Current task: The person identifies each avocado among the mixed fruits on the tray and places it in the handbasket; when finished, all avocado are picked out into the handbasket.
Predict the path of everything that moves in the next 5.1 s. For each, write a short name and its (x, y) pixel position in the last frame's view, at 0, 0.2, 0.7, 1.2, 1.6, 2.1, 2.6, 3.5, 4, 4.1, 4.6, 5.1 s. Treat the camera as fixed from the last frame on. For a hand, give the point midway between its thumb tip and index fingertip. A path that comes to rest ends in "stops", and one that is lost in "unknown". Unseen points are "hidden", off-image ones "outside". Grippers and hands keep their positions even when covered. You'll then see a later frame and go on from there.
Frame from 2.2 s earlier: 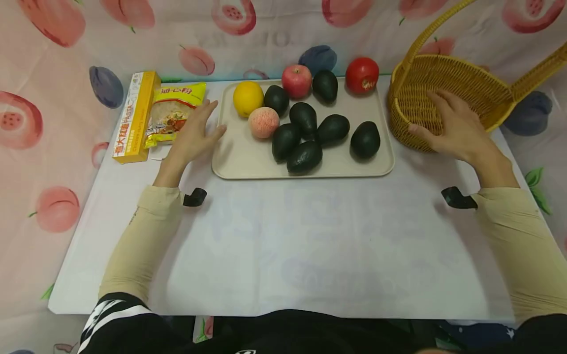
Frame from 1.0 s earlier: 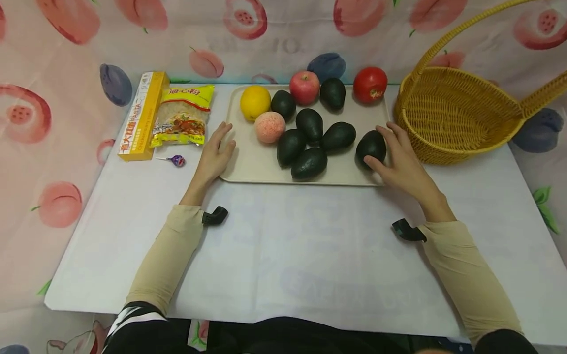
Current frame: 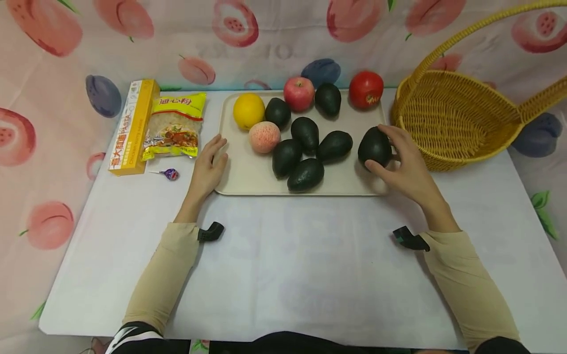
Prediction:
dark green avocado: (375, 148) (386, 144) (430, 135) (440, 130) (428, 130) (420, 130) stops
left hand: (229, 147) (229, 149) (231, 151) (223, 149) (221, 149) (225, 150) (226, 152) (238, 158) unknown
right hand: (373, 146) (384, 144) (431, 135) (446, 126) (431, 125) (418, 127) (416, 129) (422, 127) (389, 137) (379, 139) (349, 145) (336, 148)

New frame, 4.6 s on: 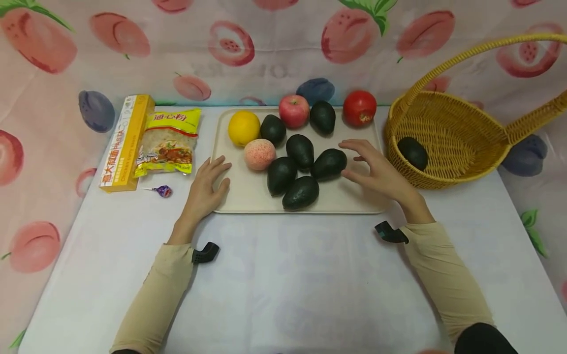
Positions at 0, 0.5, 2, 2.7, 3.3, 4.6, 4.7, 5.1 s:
dark green avocado: (329, 164) (328, 164) (352, 159) (381, 152) (420, 146) (441, 143) stops
right hand: (343, 162) (330, 165) (350, 162) (379, 156) (418, 149) (442, 141) stops

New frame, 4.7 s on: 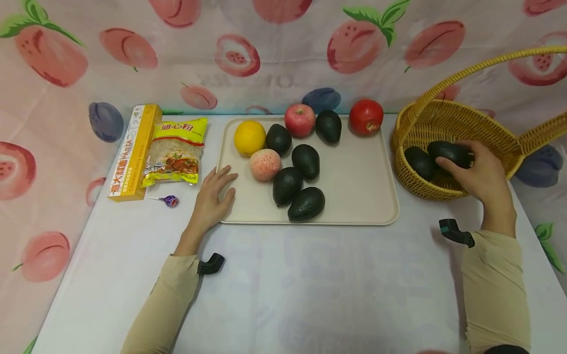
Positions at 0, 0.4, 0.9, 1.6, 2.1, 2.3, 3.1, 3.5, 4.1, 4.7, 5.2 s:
dark green avocado: (307, 204) (307, 204) (307, 204) (307, 204) (307, 204) (307, 204) (307, 204) (307, 204) (306, 205) (319, 203) (341, 192)
right hand: (451, 150) (448, 151) (445, 153) (448, 142) (431, 150) (418, 157) (346, 190) (319, 203) (314, 208) (320, 207) (343, 198)

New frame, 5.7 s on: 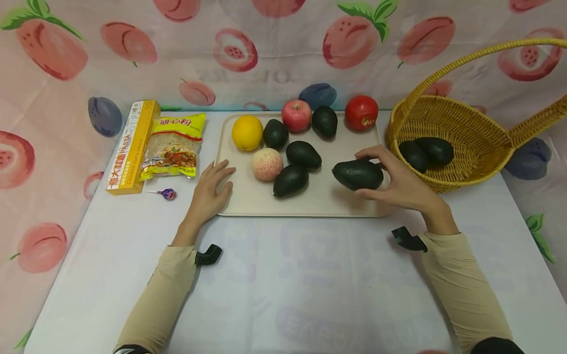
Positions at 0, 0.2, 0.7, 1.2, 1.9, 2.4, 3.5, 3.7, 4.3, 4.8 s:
dark green avocado: (358, 174) (369, 171) (398, 159) (420, 149) (428, 134) (425, 126) (416, 127) (413, 132) (413, 136) (413, 136)
right hand: (359, 178) (368, 174) (394, 162) (417, 151) (426, 132) (418, 124) (409, 125) (408, 129) (416, 123) (429, 119)

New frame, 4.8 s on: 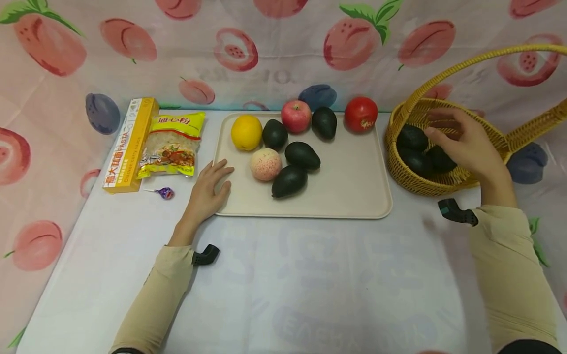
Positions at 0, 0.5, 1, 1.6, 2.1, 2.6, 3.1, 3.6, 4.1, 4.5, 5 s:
dark green avocado: (323, 123) (323, 123) (323, 123) (323, 123) (324, 124) (324, 123) (328, 124) (330, 126) (334, 138) (338, 144) (365, 140)
right hand: (428, 122) (404, 130) (368, 126) (339, 129) (329, 126) (325, 122) (329, 122) (331, 123) (334, 138) (339, 147) (366, 143)

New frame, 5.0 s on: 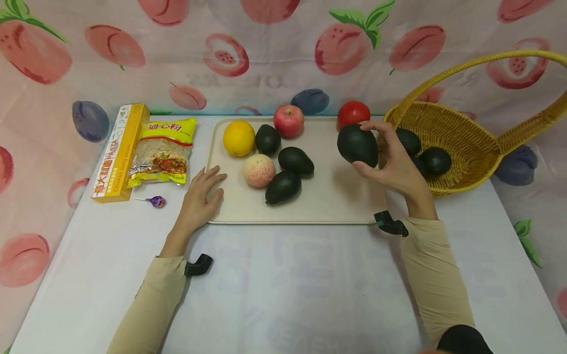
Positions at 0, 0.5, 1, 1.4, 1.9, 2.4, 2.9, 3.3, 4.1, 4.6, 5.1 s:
dark green avocado: (357, 146) (385, 139) (412, 137) (448, 136) (438, 131) (441, 126) (430, 126) (419, 128) stops
right hand: (359, 149) (388, 141) (416, 137) (453, 134) (445, 129) (447, 121) (432, 120) (420, 123) (423, 121) (408, 138) (375, 156)

